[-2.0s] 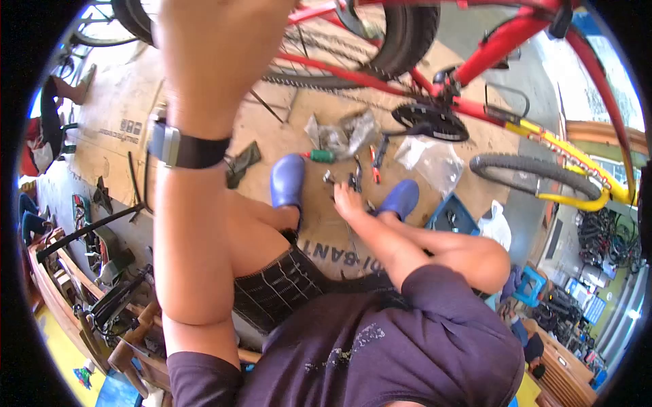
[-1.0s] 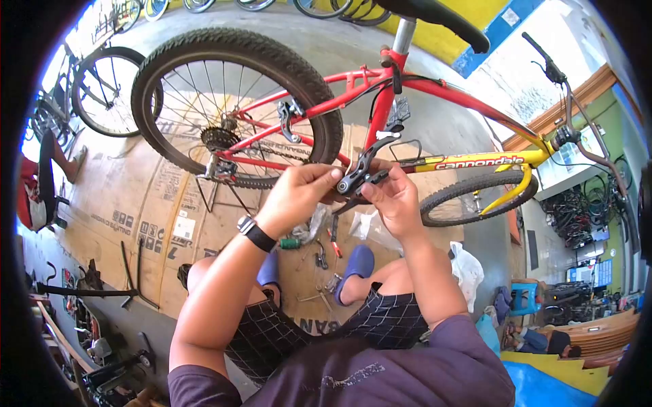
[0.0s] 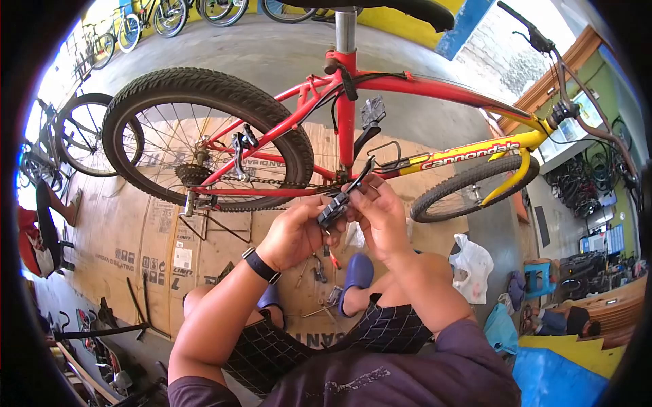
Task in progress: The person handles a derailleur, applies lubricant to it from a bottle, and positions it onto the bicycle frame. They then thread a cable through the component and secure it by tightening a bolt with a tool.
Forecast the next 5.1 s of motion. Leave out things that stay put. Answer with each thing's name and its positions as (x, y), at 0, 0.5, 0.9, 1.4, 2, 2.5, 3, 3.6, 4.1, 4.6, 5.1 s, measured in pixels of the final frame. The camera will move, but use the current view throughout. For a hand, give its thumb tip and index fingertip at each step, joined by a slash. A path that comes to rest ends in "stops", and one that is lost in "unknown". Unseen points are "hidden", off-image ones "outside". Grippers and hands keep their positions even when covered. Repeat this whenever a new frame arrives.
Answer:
black V-brake arm: (343, 198) (342, 200) (340, 202) (342, 226) (335, 235) (336, 238) (316, 248) (293, 160) (212, 64) hidden hidden
left hand: (320, 202)/(345, 201) (320, 208)/(353, 214) (322, 208)/(350, 208) (330, 224)/(337, 230) (322, 228)/(329, 223) (320, 238)/(320, 220) (312, 269)/(277, 224) (177, 298)/(141, 267) unknown
right hand: (357, 193)/(358, 179) (356, 197)/(356, 190) (355, 199)/(357, 190) (360, 231)/(351, 201) (327, 249)/(324, 224) (324, 248)/(324, 228) (322, 249)/(322, 229) (290, 174)/(290, 141) (203, 76)/(212, 60) (257, 78)/(253, 72) (269, 86)/(262, 70)

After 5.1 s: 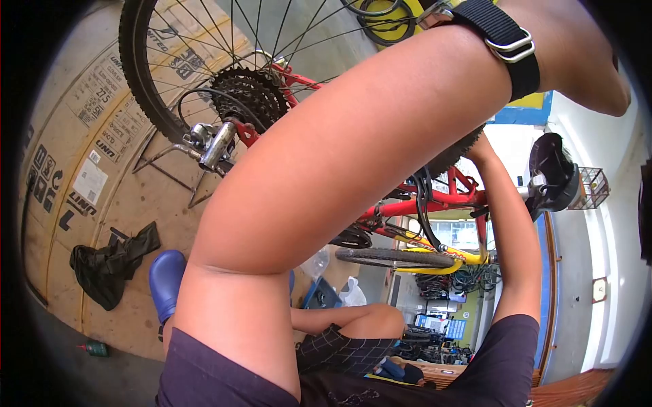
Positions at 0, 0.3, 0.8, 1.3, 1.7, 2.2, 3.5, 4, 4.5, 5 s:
black V-brake arm: hidden hidden hidden hidden hidden (414, 122) (466, 128) (456, 134) hidden hidden
right hand: (437, 134)/(439, 111) (436, 136)/(437, 114) (440, 141)/(435, 113) (439, 144)/(431, 117) (445, 135)/(440, 115) (438, 132)/(433, 116) (452, 141)/(447, 131) (442, 128)/(438, 128) (447, 125)/(439, 118) (441, 118)/(433, 116)

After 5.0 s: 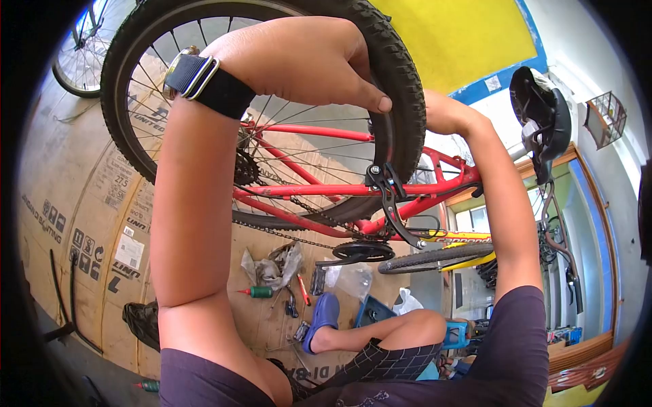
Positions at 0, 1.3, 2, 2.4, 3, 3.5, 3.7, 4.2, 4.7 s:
left hand: (369, 101)/(346, 85) (358, 203)/(355, 108) (351, 193)/(360, 118) (348, 193)/(358, 123) (356, 196)/(346, 118) (360, 128)/(344, 125) (374, 121)/(349, 139) (371, 121)/(371, 118) (384, 119)/(371, 129)
right hand: (395, 110)/(393, 110) (400, 121)/(397, 108) (401, 129)/(394, 112) (401, 129)/(395, 112) (409, 125)/(402, 106) (407, 126)/(403, 110) (400, 130)/(396, 112) (404, 127)/(398, 109) (409, 125)/(402, 111)

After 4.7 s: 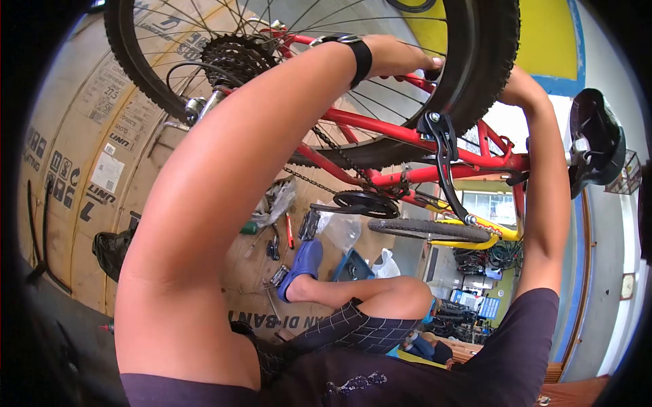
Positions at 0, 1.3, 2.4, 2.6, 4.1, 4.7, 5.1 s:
black V-brake arm: (433, 71) (484, 77) (483, 76) (486, 78) (469, 78) (466, 79) (470, 83)
left hand: (450, 69)/(425, 75) (420, 64)/(406, 71) (426, 63)/(411, 69) (426, 61)/(405, 71) (417, 53)/(400, 71) (408, 53)/(394, 66) (416, 59)/(402, 71)
right hand: (471, 86)/(466, 69) (476, 98)/(475, 79) (476, 79)/(476, 82) (482, 91)/(476, 82) (479, 70)/(477, 82) (477, 71)/(483, 86) (475, 72)/(483, 88)

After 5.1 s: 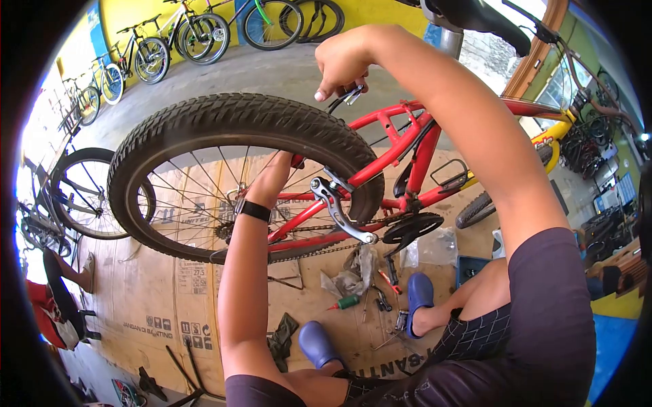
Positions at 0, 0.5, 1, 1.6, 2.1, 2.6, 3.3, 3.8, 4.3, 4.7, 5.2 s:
black V-brake arm: (340, 100) (328, 92) (331, 90) (311, 133) (311, 129) (362, 119) (462, 274) (446, 241) (420, 243) (424, 249) (424, 265)
left hand: (295, 139)/(309, 145) (294, 157)/(307, 140) (302, 153)/(312, 140) (309, 144)/(317, 141) (306, 145)/(316, 133) (286, 230)/(277, 205) (444, 293)/(433, 251) (423, 255)/(406, 236) (406, 253)/(383, 232) (411, 266)/(387, 237) (419, 281)/(394, 256)
right hand: (319, 101)/(347, 92) (332, 110)/(333, 101) (333, 123)/(323, 113) (334, 119)/(317, 101) (318, 97)/(298, 85) (407, 154)/(375, 92) (472, 299)/(470, 257) (459, 251)/(446, 264) (436, 258)/(433, 250) (437, 261)/(435, 251) (445, 275)/(441, 260)

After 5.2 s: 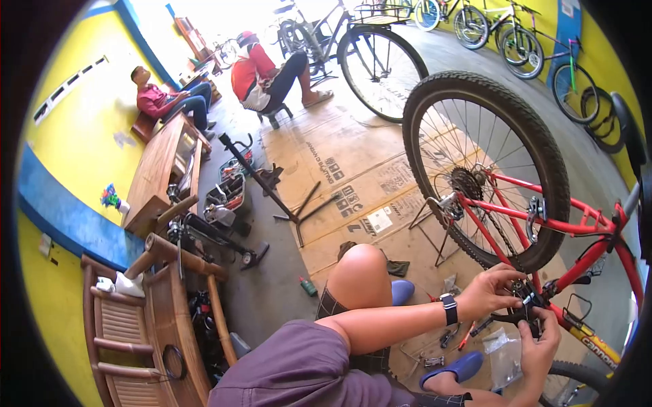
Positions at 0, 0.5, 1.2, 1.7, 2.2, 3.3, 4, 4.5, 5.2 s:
black V-brake arm: (528, 303) (526, 303) (519, 312) (521, 314) (520, 317) (524, 313) (542, 316) stops
left hand: (517, 306)/(525, 277) (512, 309)/(522, 280) (506, 310)/(515, 284) (507, 316)/(520, 291) (510, 320)/(524, 296) (509, 312)/(518, 289) (508, 327)/(522, 307) (511, 325)/(518, 322) (513, 326)/(518, 322)
right hand: (524, 327)/(534, 315) (529, 328)/(531, 319) (521, 345)/(529, 336) (520, 344)/(527, 338) (518, 341)/(527, 337) (529, 340)/(535, 330) (556, 326)/(567, 308) (537, 322)/(543, 313) (535, 323)/(542, 315)

